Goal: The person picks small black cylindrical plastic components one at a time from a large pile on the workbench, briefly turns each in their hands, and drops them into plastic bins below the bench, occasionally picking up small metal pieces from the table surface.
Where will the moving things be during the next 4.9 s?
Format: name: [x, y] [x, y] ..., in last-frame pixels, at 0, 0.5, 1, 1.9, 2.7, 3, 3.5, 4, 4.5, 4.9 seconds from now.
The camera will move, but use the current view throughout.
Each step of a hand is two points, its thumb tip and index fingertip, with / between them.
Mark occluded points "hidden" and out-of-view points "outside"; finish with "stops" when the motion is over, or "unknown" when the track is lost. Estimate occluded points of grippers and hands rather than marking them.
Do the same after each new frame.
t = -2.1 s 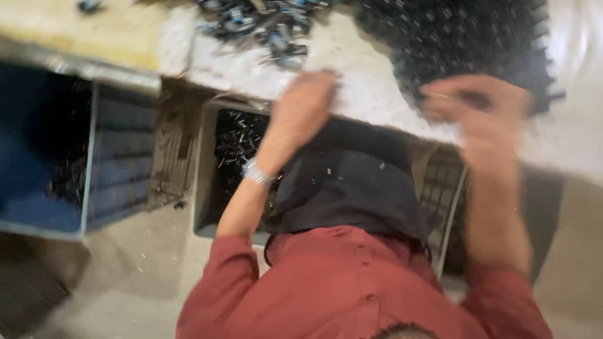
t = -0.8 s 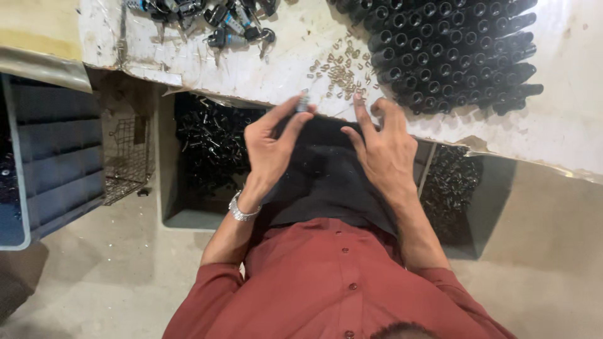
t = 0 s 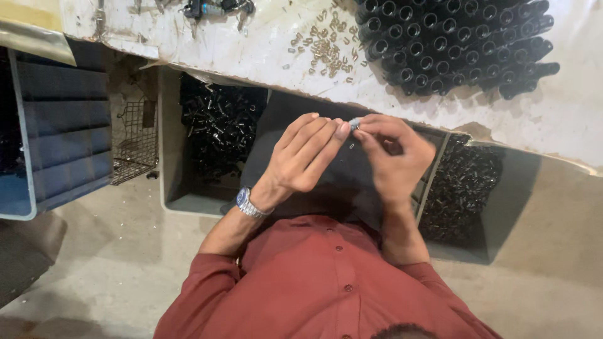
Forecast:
lock cylinder with key: [353, 124] [422, 134] [406, 119] [376, 120] hidden hidden hidden hidden hidden hidden
lock cylinder with key: hidden hidden hidden hidden hidden outside [346, 110] [351, 115] [395, 118] [395, 112]
black cylindrical housing: hidden [380, 45] [359, 62] [361, 113] hidden hidden hidden hidden hidden hidden
left hand: [336, 138]/[345, 123] [375, 62]/[372, 35] [372, 67]/[365, 60] [352, 109]/[361, 72] [224, 56]/[223, 33] [217, 13]/outside [333, 124]/[335, 110] [338, 122]/[344, 115] [361, 68]/[354, 48] [355, 75]/[364, 51]
right hand: [361, 131]/[369, 123] [436, 128]/[421, 114] [413, 130]/[409, 89] [382, 129]/[386, 122] [339, 102]/[345, 81] [366, 110]/[371, 105] [353, 114]/[359, 109] [359, 127]/[366, 123] [400, 122]/[401, 113] [398, 126]/[396, 107]

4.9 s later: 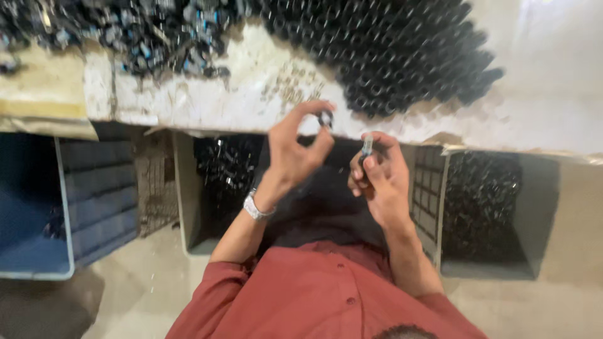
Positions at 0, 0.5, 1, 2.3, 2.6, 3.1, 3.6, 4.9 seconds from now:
lock cylinder with key: [367, 148] [335, 163] hidden hidden hidden hidden hidden hidden
lock cylinder with key: hidden hidden hidden [357, 132] [383, 139] [362, 150] [332, 164] hidden
black cylindrical housing: [325, 120] [321, 165] [328, 167] hidden hidden hidden hidden hidden
black cylindrical housing: hidden hidden hidden [295, 88] [296, 89] [298, 92] [298, 92] [311, 113]
black cylindrical housing: hidden hidden hidden hidden [356, 85] [342, 143] [328, 159] hidden
left hand: [325, 126]/[327, 107] [316, 158]/[318, 128] [316, 169]/[325, 123] [320, 112]/[326, 94] [355, 98]/[352, 75] [328, 149]/[350, 123] [310, 166]/[327, 134] [311, 125]/[302, 107]
right hand: [370, 160]/[368, 144] [347, 173]/[350, 165] [321, 178]/[333, 165] [367, 137]/[365, 131] [393, 145]/[391, 133] [375, 156]/[375, 151] [329, 174]/[329, 161] [309, 116]/[309, 106]

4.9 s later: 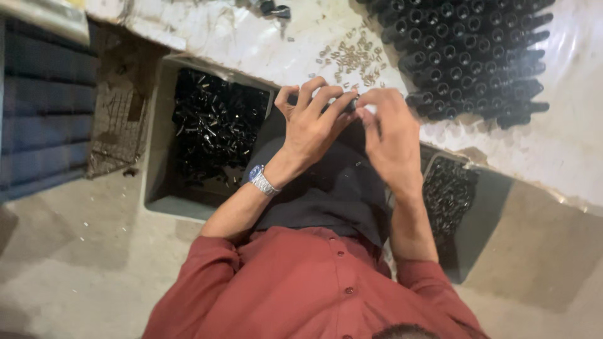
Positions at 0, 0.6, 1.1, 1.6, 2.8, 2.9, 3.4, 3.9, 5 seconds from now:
lock cylinder with key: hidden hidden hidden hidden [374, 143] [386, 139] [375, 143] [352, 151] hidden
black cylindrical housing: [352, 104] [315, 66] [315, 66] [315, 66] [315, 66] [315, 66] [350, 138] [339, 147] hidden
left hand: [350, 117]/[351, 96] [265, 66]/[281, 39] unknown
right hand: [359, 109]/[366, 98] [372, 128]/[399, 99] [397, 167]/[403, 151] [379, 162]/[385, 150] [380, 139]/[374, 134] [393, 131]/[381, 132] [381, 150]/[380, 144] [340, 163]/[345, 144] [370, 118]/[375, 115]

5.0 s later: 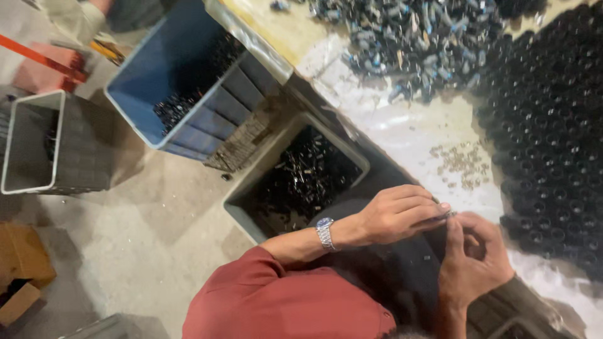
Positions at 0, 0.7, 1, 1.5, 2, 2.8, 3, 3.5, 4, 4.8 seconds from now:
lock cylinder with key: [447, 214] [449, 253] [498, 296] [479, 270] [418, 244] hidden hidden hidden hidden hidden
lock cylinder with key: hidden hidden hidden hidden hidden [458, 143] [465, 147] [474, 236] [477, 245] [490, 255]
black cylindrical housing: hidden hidden [513, 229] [477, 257] [415, 235] hidden hidden hidden hidden hidden
left hand: [439, 218]/[442, 206] [435, 261]/[450, 250] [499, 236]/[512, 216] [454, 256]/[494, 251] [407, 218]/[429, 200] [411, 137]/[421, 128] [450, 153]/[469, 134] [469, 238]/[475, 230] [463, 245]/[482, 244] [470, 205]/[498, 191]
right hand: [454, 222]/[461, 222] [458, 256]/[452, 250] [512, 300]/[502, 293] [486, 282]/[486, 277] [433, 247]/[434, 241] [500, 246]/[505, 234] [483, 243]/[488, 231] [478, 244]/[490, 245] [481, 251]/[486, 239] [503, 264]/[499, 256]

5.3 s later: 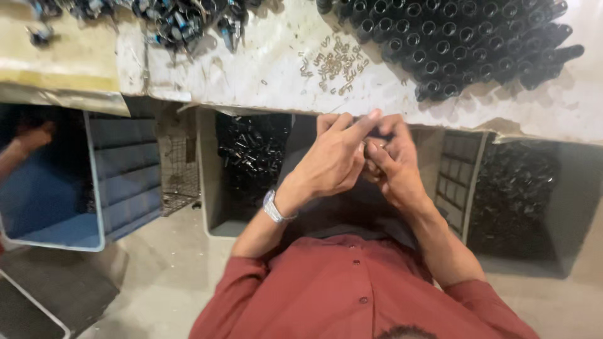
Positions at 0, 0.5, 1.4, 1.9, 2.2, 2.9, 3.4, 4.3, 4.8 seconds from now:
lock cylinder with key: hidden hidden [278, 52] [330, 110] [362, 114] [319, 102] [333, 112] [376, 123] [375, 124]
left hand: [356, 149]/[368, 106] [257, 76]/[251, 63] [287, 57]/[275, 50] [339, 111]/[326, 103] [366, 119]/[355, 105] [326, 110]/[314, 93] [340, 120]/[334, 102] [372, 141]/[368, 123] [354, 141]/[365, 125]
right hand: [362, 142]/[376, 131] [352, 111]/[353, 93] [372, 102]/[372, 94] [383, 97]/[393, 81] [390, 114]/[394, 107] [399, 128]/[396, 119] [370, 144]/[367, 133] [387, 119]/[393, 113] [388, 116]/[390, 111]

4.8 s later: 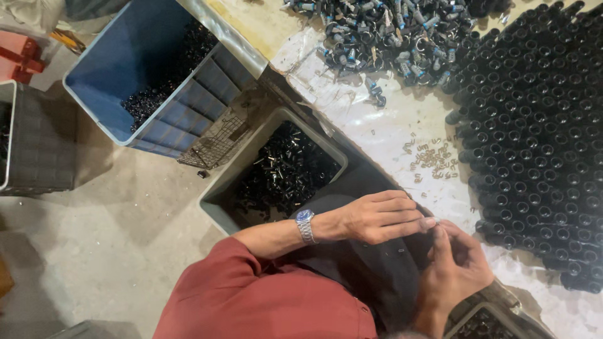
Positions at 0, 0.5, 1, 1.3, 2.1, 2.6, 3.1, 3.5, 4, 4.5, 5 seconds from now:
lock cylinder with key: [432, 224] [439, 236] [452, 267] [452, 254] [400, 245] hidden hidden hidden hidden hidden hidden
lock cylinder with key: [375, 91] [375, 91] [375, 91] [375, 91] [375, 91] [375, 100] [384, 125] [426, 219] [430, 236] [459, 258] [449, 250]
black cylindrical housing: hidden hidden hidden [457, 126] [396, 237] hidden hidden hidden hidden hidden hidden
left hand: [410, 224]/[431, 218] [411, 240]/[440, 236] [441, 117]/[442, 104] [466, 135]/[465, 114] [392, 230]/[398, 230] [359, 99]/[377, 84] [385, 132]/[390, 116] [415, 213]/[424, 213] [418, 242]/[424, 232] [474, 115]/[474, 89] [484, 115]/[480, 95]
right hand: [441, 226]/[445, 225] [448, 235]/[438, 229] [470, 269]/[453, 254] [456, 267]/[460, 243] [393, 240]/[402, 238] [419, 226]/[427, 214] [425, 222]/[437, 217] [433, 224]/[439, 222] [431, 237]/[437, 230] [466, 262]/[460, 252] [451, 257]/[457, 235]

